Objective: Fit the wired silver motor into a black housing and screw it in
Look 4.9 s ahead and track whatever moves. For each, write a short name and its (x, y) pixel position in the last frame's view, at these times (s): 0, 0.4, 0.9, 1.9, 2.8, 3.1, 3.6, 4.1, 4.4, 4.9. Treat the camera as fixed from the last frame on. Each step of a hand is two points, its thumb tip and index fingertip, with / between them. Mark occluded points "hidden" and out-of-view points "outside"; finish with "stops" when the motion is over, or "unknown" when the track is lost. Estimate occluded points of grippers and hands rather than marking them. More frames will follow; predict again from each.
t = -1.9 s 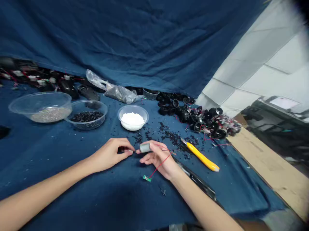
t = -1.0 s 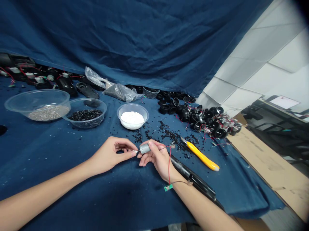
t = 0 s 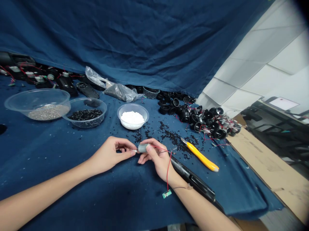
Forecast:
silver motor with wires: (143, 148) (144, 148) (143, 148) (141, 155) (139, 159) (137, 157) (141, 158) (138, 159) (142, 159) (142, 158)
left hand: (137, 153)/(137, 152) (138, 150)/(137, 150) (138, 151)/(138, 151) (139, 161)/(140, 163) (135, 164)/(139, 157) (147, 160)/(150, 154) (135, 163)/(141, 156) (134, 164)/(141, 157) (135, 164)/(142, 155) (136, 164)/(144, 156)
right hand: (146, 145)/(141, 145) (148, 144)/(142, 145) (147, 145)/(141, 146) (140, 152)/(138, 155) (134, 162)/(137, 164) (133, 162)/(134, 162) (135, 160)/(135, 159) (133, 161)/(136, 162) (136, 161)/(137, 162) (135, 162)/(140, 162)

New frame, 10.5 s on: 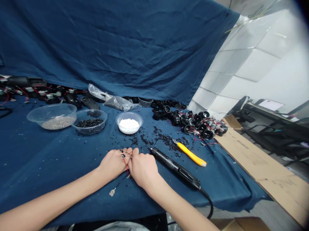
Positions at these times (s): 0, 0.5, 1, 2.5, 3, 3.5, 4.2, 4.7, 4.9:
silver motor with wires: (127, 158) (129, 156) (137, 151) (141, 147) (144, 168) (144, 165) (144, 162) (136, 163) (135, 164)
round black housing: hidden hidden hidden hidden hidden (160, 109) (130, 160) stops
left hand: (128, 158)/(129, 153) (128, 158)/(128, 159) (135, 158)/(133, 154) (134, 147)/(130, 158) (159, 120)/(158, 119) (161, 111)/(159, 114) (132, 150)/(131, 155) (133, 153)/(131, 157) (132, 153)/(132, 155)
right hand: (131, 157)/(134, 157) (132, 155)/(136, 157) (134, 152)/(137, 157) (146, 136)/(135, 147) (147, 153)/(137, 165) unknown

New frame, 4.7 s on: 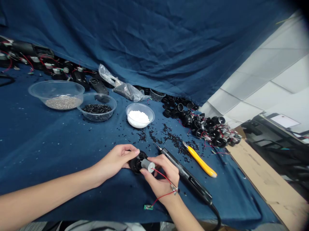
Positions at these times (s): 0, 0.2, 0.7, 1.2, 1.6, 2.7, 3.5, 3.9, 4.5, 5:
silver motor with wires: (148, 166) (146, 166) (148, 161) (155, 158) (153, 160) (168, 170) (179, 197) (180, 181) (147, 166) (144, 165)
round black housing: (138, 161) (138, 160) (140, 158) (146, 154) (144, 158) (153, 171) (161, 195) (160, 173) (146, 168) (143, 167)
yellow utility knife: (201, 161) (201, 161) (201, 161) (201, 161) (201, 161) (201, 161) (201, 161) (201, 161) (196, 157) (189, 182)
left hand: (144, 153)/(140, 156) (144, 154)/(141, 154) (143, 155)/(144, 151) (144, 160)/(149, 149) (145, 162)/(144, 159) (171, 192)/(170, 151) (188, 225)/(195, 178) (178, 210)/(176, 154) (163, 204)/(163, 158) (156, 189)/(155, 162)
right hand: (142, 170)/(147, 161) (140, 170)/(145, 161) (143, 165)/(147, 159) (149, 160)/(154, 157) (149, 164)/(154, 158) (168, 168)/(154, 158) (166, 199)/(172, 190) (171, 177)/(155, 168) (198, 159)/(200, 155) (180, 185)/(183, 178)

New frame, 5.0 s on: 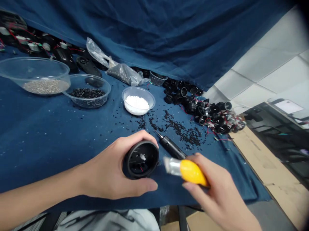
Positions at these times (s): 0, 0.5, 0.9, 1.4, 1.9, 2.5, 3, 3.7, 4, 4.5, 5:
silver motor with wires: (143, 157) (142, 161) (142, 160) (141, 160) (140, 156) (143, 158) (142, 159) (141, 158) (142, 150) (146, 155) (142, 138)
round black housing: (141, 160) (141, 163) (141, 163) (140, 162) (140, 157) (141, 160) (141, 161) (140, 161) (142, 152) (145, 157) (143, 138)
yellow utility knife: (193, 173) (173, 176) (173, 176) (172, 175) (177, 172) (173, 175) (172, 174) (169, 174) (202, 152) (204, 150) (211, 152)
left hand: (157, 185)/(156, 154) (162, 189)/(155, 159) (161, 186)/(155, 159) (159, 183)/(154, 161) (155, 172)/(152, 154) (160, 186)/(154, 155) (160, 182)/(155, 157) (157, 176)/(153, 158) (159, 181)/(153, 149) (146, 168)/(156, 148) (147, 148)/(146, 131)
right hand: (184, 177)/(186, 169) (166, 185)/(173, 176) (166, 185)/(173, 176) (165, 186)/(174, 179) (170, 179)/(179, 177) (165, 185)/(174, 179) (164, 185)/(173, 179) (161, 182)/(171, 179) (192, 158)/(200, 162) (192, 144)/(195, 138) (135, 150)/(146, 125)

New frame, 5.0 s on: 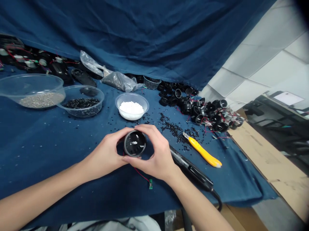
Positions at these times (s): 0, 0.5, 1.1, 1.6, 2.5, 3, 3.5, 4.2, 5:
silver motor with wires: (135, 143) (141, 150) (142, 154) (143, 157) (145, 162) (144, 162) (144, 169) (146, 170) (143, 162)
round black housing: (135, 144) (143, 151) (144, 155) (144, 158) (146, 164) (145, 164) (145, 172) (146, 173) (143, 165)
left hand: (140, 154)/(139, 136) (142, 158)/(135, 156) (135, 160)/(140, 165) (136, 164)/(138, 169) (141, 172)/(139, 177) (137, 167)/(133, 173) (139, 175)/(133, 181) (139, 178)/(134, 185) (137, 165)/(132, 171)
right hand: (126, 157)/(135, 131) (128, 164)/(143, 138) (126, 166)/(136, 146) (127, 176)/(134, 150) (128, 196)/(135, 158) (126, 194)/(133, 155) (128, 210)/(134, 167) (127, 215)/(135, 170) (122, 188)/(131, 157)

